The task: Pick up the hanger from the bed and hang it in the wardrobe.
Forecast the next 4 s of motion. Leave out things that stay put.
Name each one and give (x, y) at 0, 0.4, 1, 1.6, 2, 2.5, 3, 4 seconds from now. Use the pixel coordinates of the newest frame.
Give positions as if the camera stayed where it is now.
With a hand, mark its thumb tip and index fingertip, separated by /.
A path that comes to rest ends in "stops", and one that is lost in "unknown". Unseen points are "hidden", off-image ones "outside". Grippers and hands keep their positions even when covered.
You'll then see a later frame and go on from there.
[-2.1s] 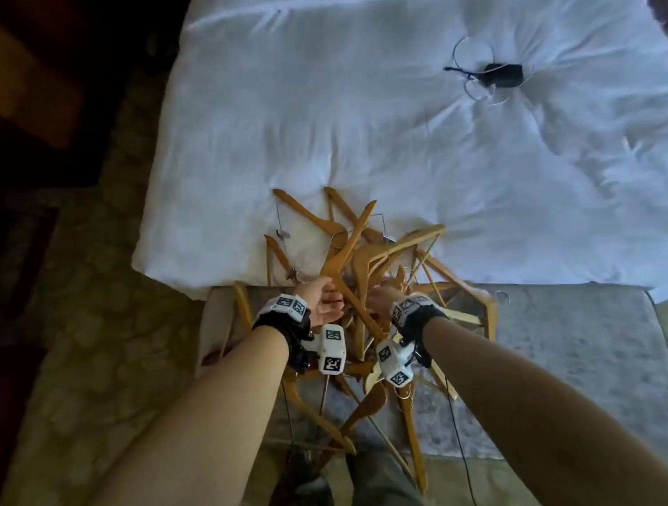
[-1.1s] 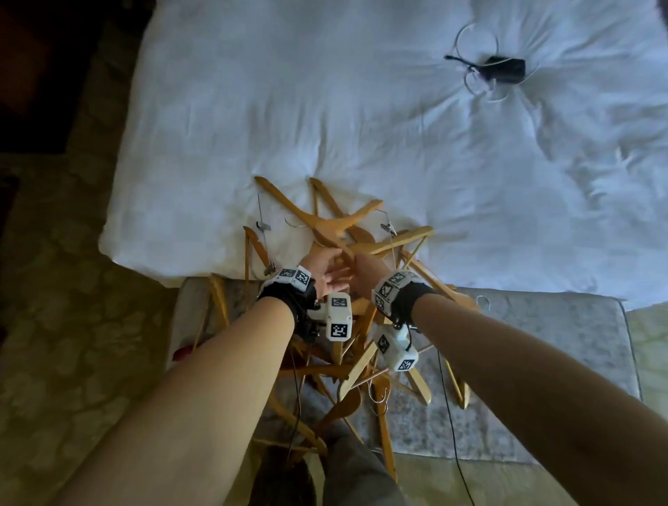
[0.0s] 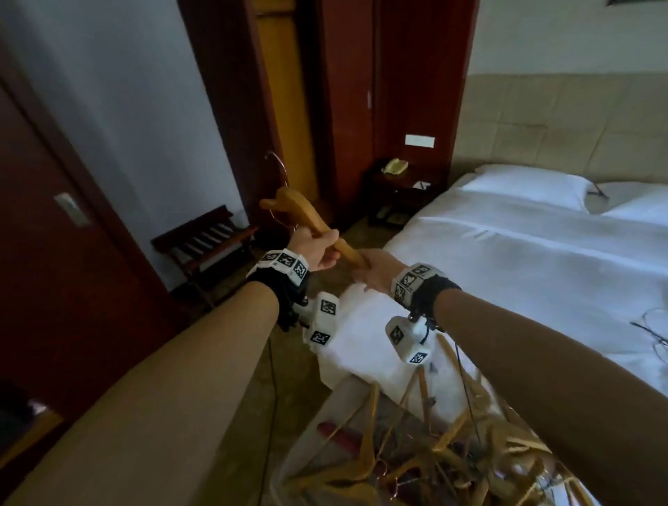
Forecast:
wooden hanger with metal clips: (301, 209) outside outside outside outside outside outside outside
left hand: (336, 233)/(332, 237) (71, 220)/(82, 232) outside outside outside outside outside outside
right hand: (351, 275)/(350, 271) (100, 268)/(96, 268) outside outside outside outside outside outside

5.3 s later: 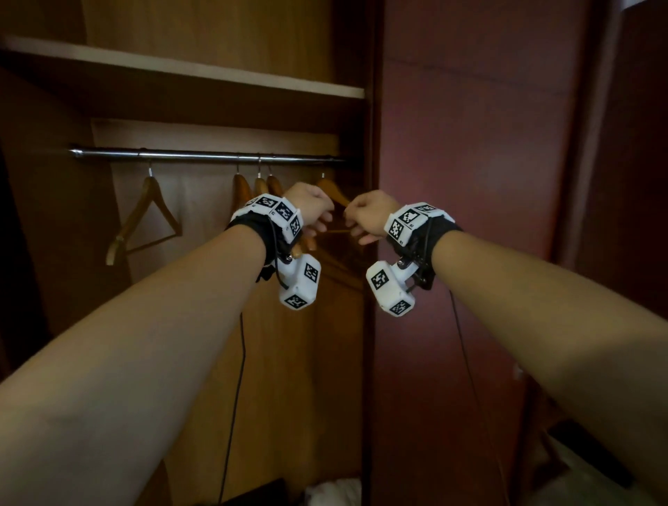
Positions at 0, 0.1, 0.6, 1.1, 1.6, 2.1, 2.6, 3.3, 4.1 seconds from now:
left hand: (330, 202)/(334, 206) (364, 209)/(367, 214) outside outside unknown
right hand: (348, 213)/(341, 217) (385, 219)/(376, 225) outside outside unknown

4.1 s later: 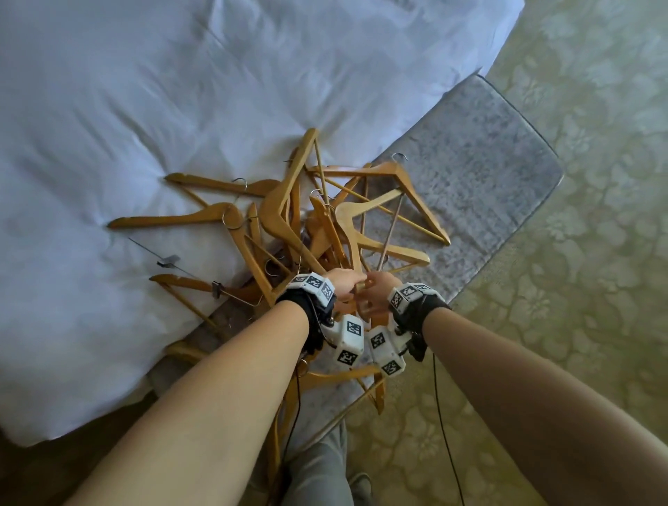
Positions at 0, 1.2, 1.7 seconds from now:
light wooden hanger with crossbar: (349, 219) (352, 90) (21, 10)
left hand: (364, 278)/(363, 283) (356, 173)/(349, 157) (151, 40)/(153, 56)
right hand: (359, 295)/(359, 293) (332, 144)/(337, 148) (178, 76)/(169, 84)

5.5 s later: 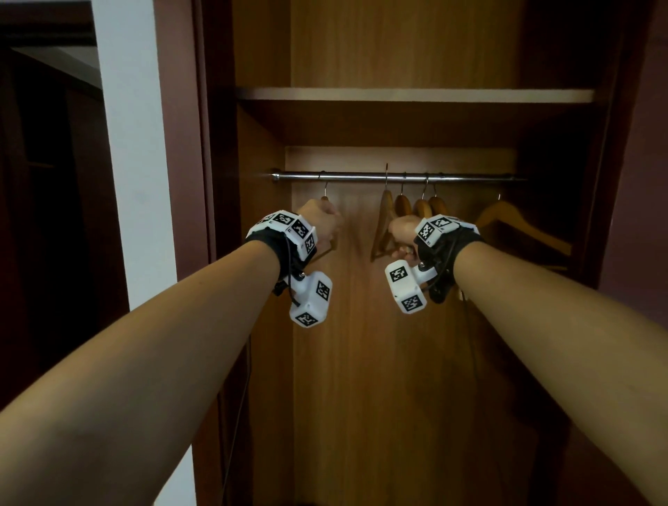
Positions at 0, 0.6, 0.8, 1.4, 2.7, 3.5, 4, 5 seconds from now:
left hand: (339, 218)/(341, 219) (351, 226)/(354, 225) (363, 234)/(367, 234) (520, 268)/(522, 271) unknown

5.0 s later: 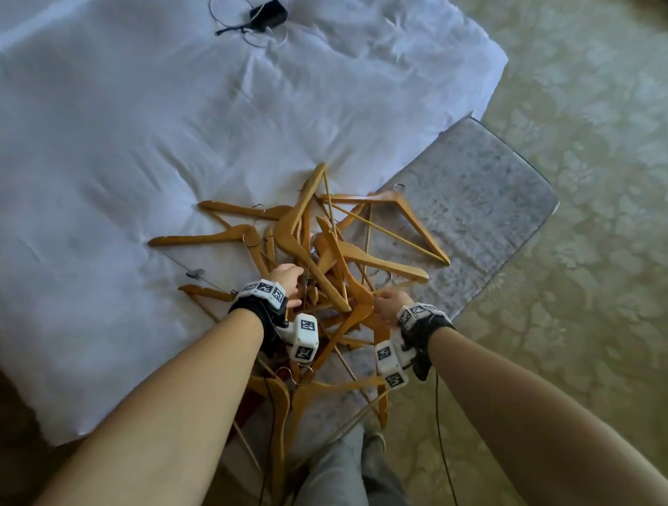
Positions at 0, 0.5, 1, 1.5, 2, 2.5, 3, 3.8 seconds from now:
wooden hanger with clip bar: (363, 300) (359, 296) (351, 285) (362, 253) (382, 177) hidden hidden hidden
left hand: (300, 269)/(301, 267) (311, 265)/(308, 265) (313, 266)/(312, 284) (307, 240)/(312, 265) (285, 192)/(303, 239) unknown
right hand: (373, 301)/(370, 309) (358, 286)/(359, 282) (350, 296)/(355, 295) (362, 265)/(367, 264) (387, 188)/(383, 180) (197, 294)/(182, 239) unknown

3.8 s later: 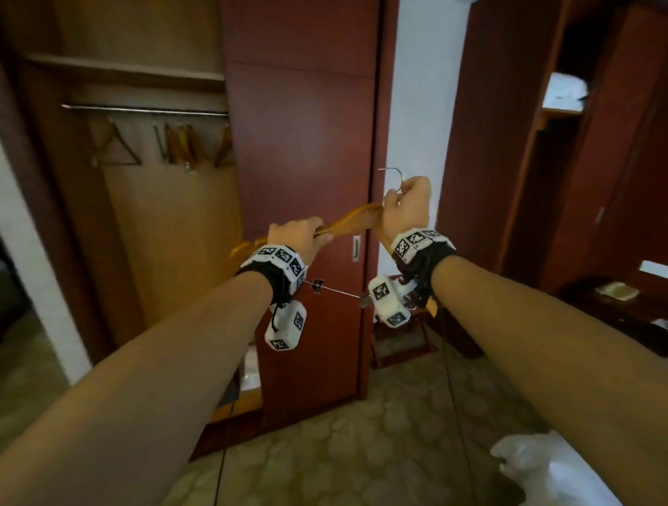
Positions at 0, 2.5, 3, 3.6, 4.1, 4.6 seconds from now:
wooden hanger with clip bar: (365, 217) hidden hidden (146, 133) (130, 134) (130, 134)

